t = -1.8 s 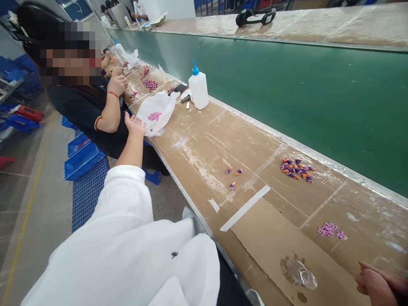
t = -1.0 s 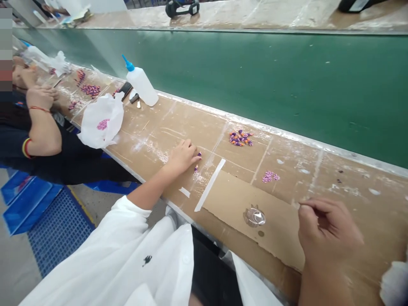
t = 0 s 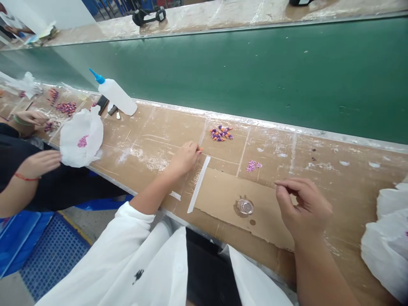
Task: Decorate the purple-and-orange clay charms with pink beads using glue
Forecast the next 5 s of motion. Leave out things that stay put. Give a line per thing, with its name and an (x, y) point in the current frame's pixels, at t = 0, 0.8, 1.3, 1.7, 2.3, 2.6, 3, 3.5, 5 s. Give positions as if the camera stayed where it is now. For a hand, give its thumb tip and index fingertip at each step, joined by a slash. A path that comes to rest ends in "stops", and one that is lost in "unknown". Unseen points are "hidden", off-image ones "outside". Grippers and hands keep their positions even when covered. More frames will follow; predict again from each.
purple-and-orange clay charm: (200, 150) (219, 156) (237, 161) (237, 162) hidden hidden hidden hidden (247, 174)
left hand: (199, 152)/(199, 155) (262, 192)/(260, 189) (243, 162)/(239, 163) (242, 162)/(238, 158) (253, 173)/(248, 173) (260, 182)/(256, 190) (260, 185)/(255, 191) (260, 189)/(256, 195) (250, 177)/(257, 174)
right hand: (280, 184)/(273, 188) (256, 190)/(250, 187) (261, 169)/(257, 170) (276, 173)/(273, 174) (267, 173)/(267, 178) (260, 183)/(262, 187) (255, 187)/(256, 188) (259, 188)/(259, 192) (257, 200)/(258, 207)

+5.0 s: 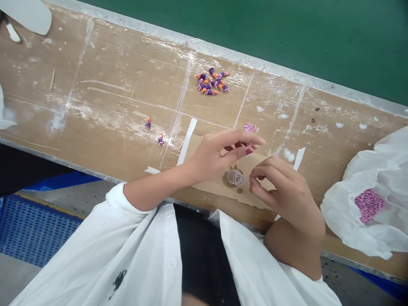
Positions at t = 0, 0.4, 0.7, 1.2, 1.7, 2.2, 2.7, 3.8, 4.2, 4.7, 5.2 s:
purple-and-orange clay charm: (251, 147) (248, 142) (251, 152) (258, 165) (254, 165) (260, 159) (210, 73) hidden hidden hidden hidden
purple-and-orange clay charm: (161, 139) (161, 139) (161, 139) (161, 139) (161, 139) (161, 139) hidden (242, 140) (239, 139) (238, 151) (236, 152)
left hand: (254, 151)/(263, 146) (260, 147)/(250, 142) (262, 155)/(253, 148) (266, 168)/(258, 163) (264, 167)/(257, 164) (271, 166)/(261, 155) (209, 75)/(209, 58) (259, 146)/(243, 154) (257, 144)/(244, 152) (265, 162)/(245, 165) (265, 169)/(246, 163)
right hand: (252, 175)/(254, 184) (244, 177)/(247, 185) (261, 175)/(266, 186) (262, 171)/(262, 181) (257, 170)/(254, 178) (267, 176)/(279, 177) (273, 172)/(278, 178) (244, 140)/(241, 142) (252, 142)/(254, 146) (252, 157)/(251, 160) (248, 159)/(248, 160)

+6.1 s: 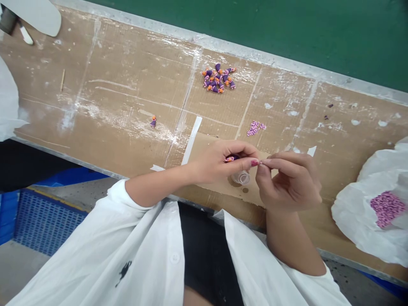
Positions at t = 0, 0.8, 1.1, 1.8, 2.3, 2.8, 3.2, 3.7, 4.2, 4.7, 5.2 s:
purple-and-orange clay charm: (231, 158) (221, 142) (220, 142) (220, 137) (237, 135) (242, 150) (241, 158) (248, 169) (245, 173) (240, 174) (236, 114)
left hand: (274, 168)/(250, 168) (236, 106)/(228, 134) (230, 98)/(228, 135) (233, 113)/(226, 134) (248, 134)/(248, 140) (247, 152)/(256, 152) (264, 161)/(246, 157) (270, 173)/(256, 171) (274, 173)/(252, 176) (271, 176)/(251, 178) (239, 109)/(234, 114)
right hand: (256, 163)/(260, 163) (268, 167)/(273, 176) (259, 174)/(260, 184) (254, 177)/(257, 185) (267, 171)/(270, 182) (269, 170)/(275, 181) (267, 169)/(273, 177) (260, 171)/(265, 181) (255, 175)/(258, 186) (251, 175)/(253, 187) (286, 170)/(292, 172)

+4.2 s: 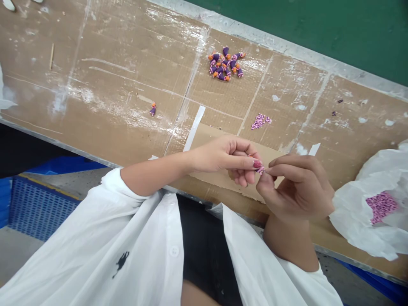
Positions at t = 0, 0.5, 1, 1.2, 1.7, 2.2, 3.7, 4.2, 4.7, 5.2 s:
purple-and-orange clay charm: (258, 164) (253, 166) (242, 103) (225, 56) hidden hidden hidden hidden hidden hidden
purple-and-orange clay charm: (153, 109) (153, 109) (153, 109) (153, 109) (153, 109) (239, 125) (264, 147) (262, 147) (262, 149) (263, 153)
left hand: (283, 166)/(256, 170) (280, 169)/(254, 172) (245, 99)/(240, 104) (229, 57)/(233, 50) (153, 114)/(148, 113) (250, 131)/(229, 132) (290, 159)/(266, 159) (289, 159)/(261, 160) (290, 161)/(258, 160) (296, 161)/(261, 162)
right hand: (258, 168)/(261, 180) (254, 169)/(255, 181) (291, 165)/(299, 167) (286, 165)/(295, 168) (288, 158)/(291, 156) (258, 133)/(254, 133) (278, 152)/(272, 159) (268, 156)/(268, 154) (265, 157)/(269, 153) (268, 159)/(275, 159)

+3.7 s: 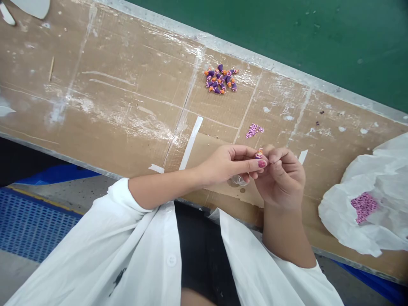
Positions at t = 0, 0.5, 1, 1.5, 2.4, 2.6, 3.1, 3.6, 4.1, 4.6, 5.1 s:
purple-and-orange clay charm: (259, 156) (257, 157) (258, 159) (259, 163) (255, 151) (252, 149) (258, 161) (259, 163) (256, 163) (261, 167) (221, 94)
left hand: (283, 169)/(262, 167) (282, 169)/(257, 169) (283, 171)/(254, 168) (288, 172)/(257, 170) (278, 159)/(260, 159) (279, 161)/(255, 156) (283, 172)/(255, 171) (281, 164)/(253, 170) (277, 174)/(252, 171) (278, 169)/(261, 175) (223, 106)/(220, 109)
right hand: (272, 161)/(267, 167) (263, 165)/(263, 163) (261, 165)/(264, 163) (264, 167)/(269, 169) (251, 182)/(252, 189) (248, 181)/(251, 188) (262, 172)/(268, 182) (260, 171)/(263, 179) (259, 169)/(256, 179) (274, 174)/(284, 175) (280, 171)/(286, 178)

